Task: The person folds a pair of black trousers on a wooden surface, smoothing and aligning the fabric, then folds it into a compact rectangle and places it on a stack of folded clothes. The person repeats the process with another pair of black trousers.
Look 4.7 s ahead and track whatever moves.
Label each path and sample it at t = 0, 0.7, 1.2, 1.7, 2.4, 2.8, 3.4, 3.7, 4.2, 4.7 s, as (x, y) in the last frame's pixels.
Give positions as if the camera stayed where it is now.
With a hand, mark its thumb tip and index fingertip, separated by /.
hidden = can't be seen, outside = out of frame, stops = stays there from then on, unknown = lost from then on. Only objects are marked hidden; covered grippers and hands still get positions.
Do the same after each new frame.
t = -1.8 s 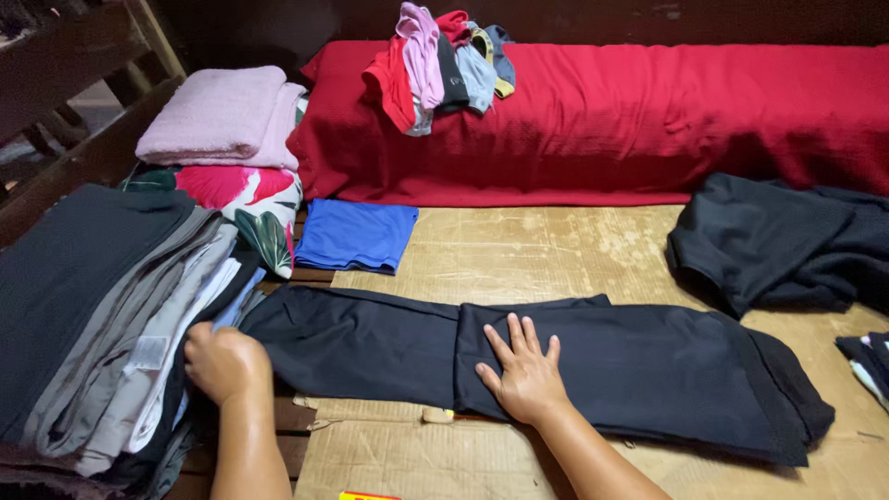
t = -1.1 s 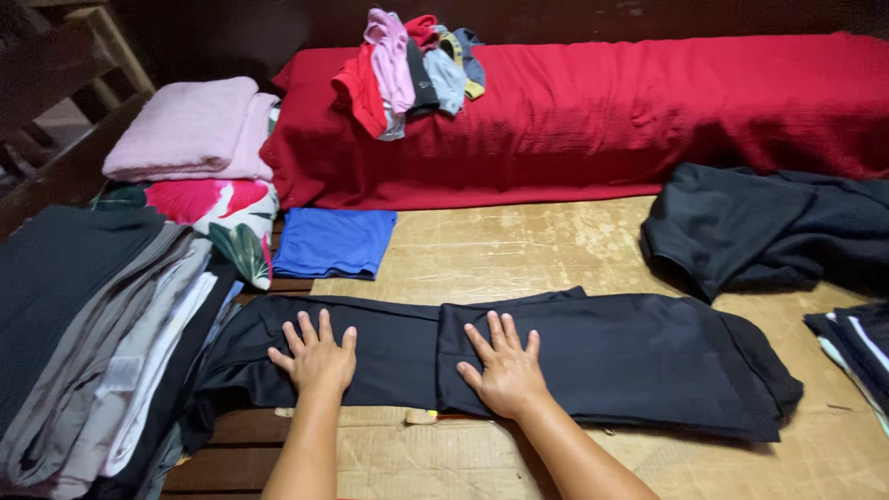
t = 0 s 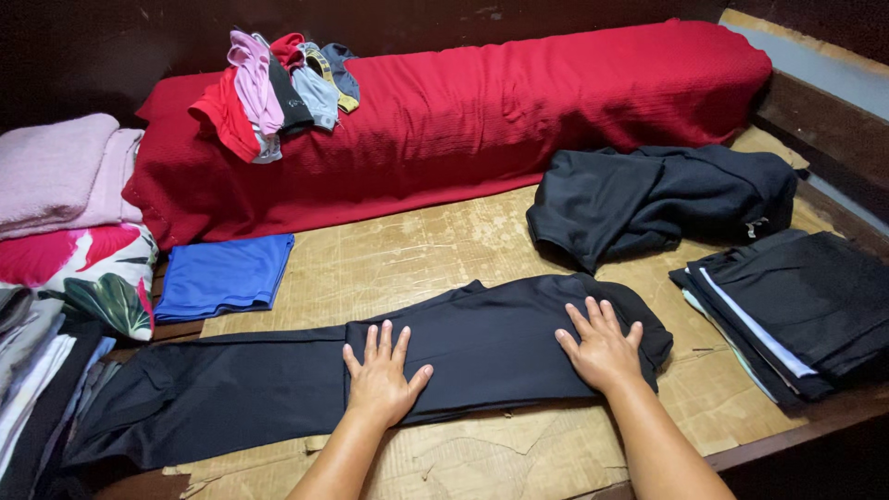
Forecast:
black trousers: (410, 364) (431, 358) (421, 357) (412, 357) (418, 355) (422, 357) stops
left hand: (429, 370)/(404, 329) (476, 367)/(448, 325) (445, 360)/(416, 324) unknown
right hand: (559, 334)/(572, 306) (614, 332)/(630, 299) (621, 304)/(648, 281) (643, 311)/(674, 301) (582, 287)/(588, 270) (539, 247)/(551, 220) (522, 329)/(544, 291) (488, 347)/(504, 306) (351, 389)/(354, 348) (350, 390)/(354, 347)

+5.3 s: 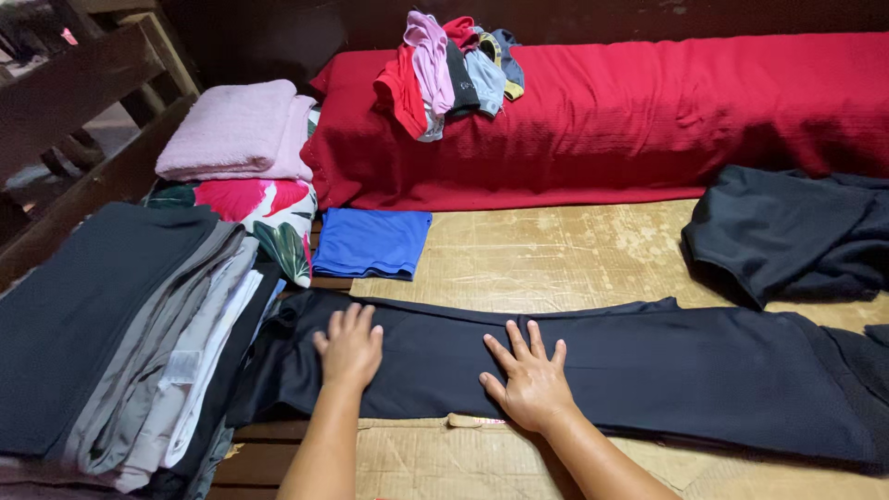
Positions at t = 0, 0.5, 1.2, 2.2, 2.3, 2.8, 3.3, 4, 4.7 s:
left hand: (376, 334)/(367, 312) (406, 328)/(388, 325) (493, 348)/(472, 316) (588, 370)/(556, 324) (586, 368)/(554, 324) (584, 364)/(552, 320) (585, 363)/(553, 320) (460, 300)/(511, 316) (470, 374)/(473, 331)
right hand: (483, 378)/(489, 336) (483, 374)/(490, 333) (500, 358)/(508, 318) (745, 375)/(773, 350) (772, 377)/(810, 350) (808, 395)/(880, 406) (836, 439)/(877, 461) (484, 378)/(486, 355) (532, 369)/(549, 367)

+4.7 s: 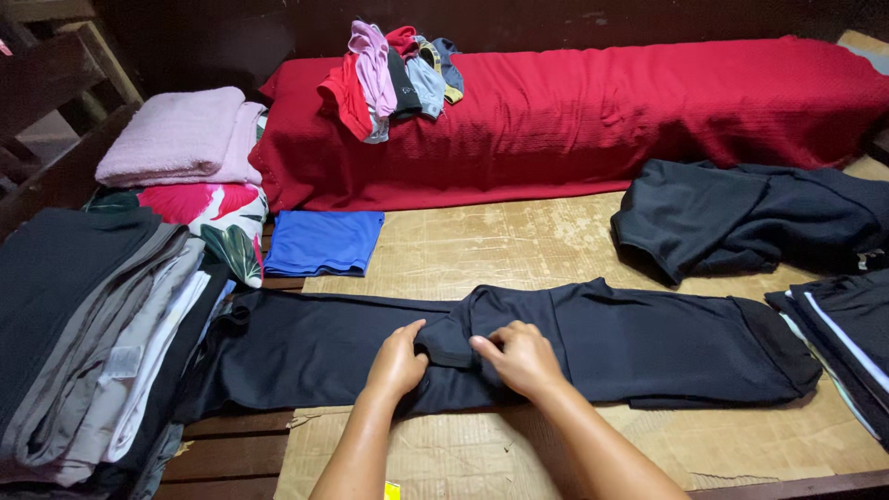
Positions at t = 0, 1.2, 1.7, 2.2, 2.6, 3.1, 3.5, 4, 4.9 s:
black trousers: (493, 347) (490, 346) (481, 345) (483, 347) (475, 345) (479, 345) (476, 348) (500, 344) (469, 350)
left hand: (423, 356)/(423, 316) (206, 300)/(190, 298) (405, 344)/(396, 317) (421, 333)/(399, 301) (380, 320)/(349, 294) (371, 316)/(339, 295) (373, 324)/(358, 303) (376, 358)/(332, 328) (249, 397)/(196, 424)
right hand: (479, 345)/(495, 343) (509, 337)/(518, 309) (480, 340)/(496, 301) (510, 337)/(523, 302) (594, 331)/(612, 299) (676, 328)/(697, 306) (556, 337)/(574, 306) (398, 368)/(401, 329) (361, 326)/(365, 294)

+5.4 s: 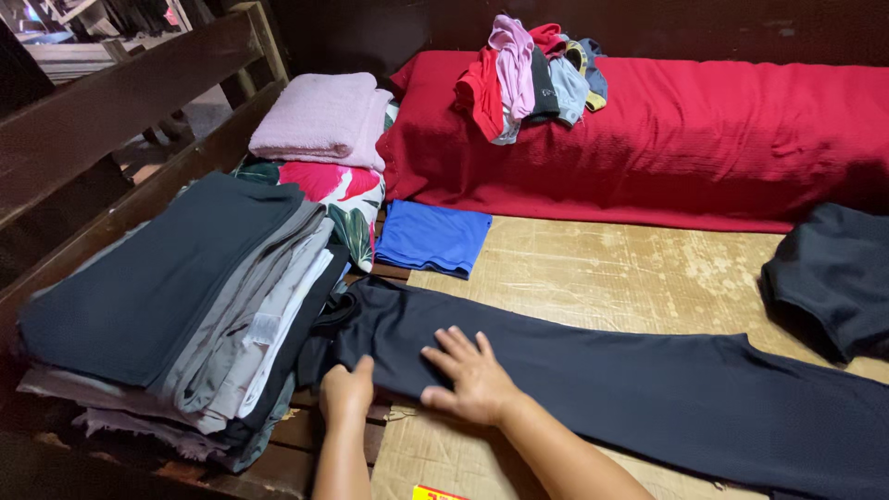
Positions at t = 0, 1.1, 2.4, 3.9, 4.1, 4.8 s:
black trousers: (583, 386) (592, 392) (710, 421) (724, 417) (717, 419) (716, 421)
left hand: (369, 355)/(355, 376) (365, 312)/(385, 293) (603, 413)/(584, 356) (551, 364)/(519, 323) stops
right hand: (430, 398)/(430, 349) (460, 394)/(467, 349) (654, 364)/(656, 338) (619, 378)/(642, 345) (633, 382)/(657, 350) (636, 384)/(661, 352)

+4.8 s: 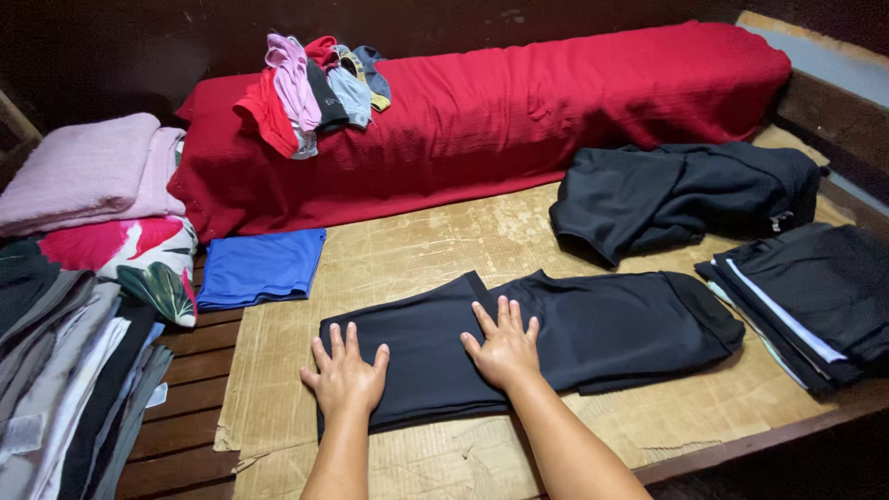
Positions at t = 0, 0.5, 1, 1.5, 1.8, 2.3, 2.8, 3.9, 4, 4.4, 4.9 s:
black trousers: (528, 342) (528, 341) (528, 339) (530, 334) (541, 320) (564, 325) (563, 329) (445, 352) stops
right hand: (464, 337)/(479, 302) (476, 335)/(498, 321) (477, 340)/(470, 300) (505, 316)/(494, 271) (613, 277)/(597, 230) (695, 323)/(707, 290) (695, 324)/(728, 317) (487, 331)/(505, 291) (457, 340)/(472, 300) (444, 357)/(454, 315) (516, 329)/(531, 293)

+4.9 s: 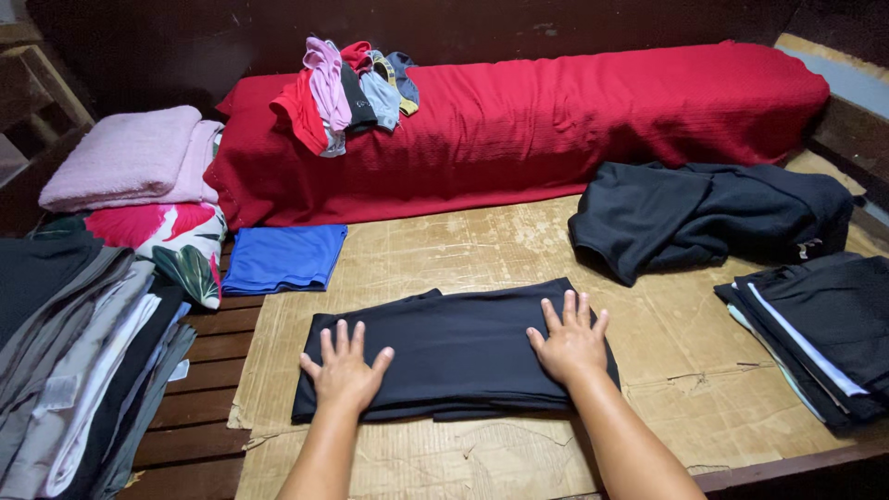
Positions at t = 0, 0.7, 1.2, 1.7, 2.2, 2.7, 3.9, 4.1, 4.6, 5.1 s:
black trousers: (456, 353) (454, 352) (456, 353) (453, 355) (459, 355) (460, 353) (458, 353) (463, 354) (512, 350) (525, 345)
left hand: (393, 352)/(360, 322) (424, 369)/(393, 331) (399, 335)/(374, 306) (364, 334)/(332, 309) (353, 343)/(322, 320) (331, 346)/(308, 331) (334, 354)/(332, 353) (331, 336)/(339, 332) (510, 314)/(496, 287) (507, 373)/(481, 331)
right hand: (528, 332)/(545, 297) (516, 363)/(538, 323) (428, 347)/(431, 309) (508, 312)/(526, 283) (531, 316)/(551, 287) (473, 358)/(484, 322) (413, 370)/(427, 329) (413, 365)/(428, 326) (538, 304)/(509, 303) (585, 336)/(571, 299)

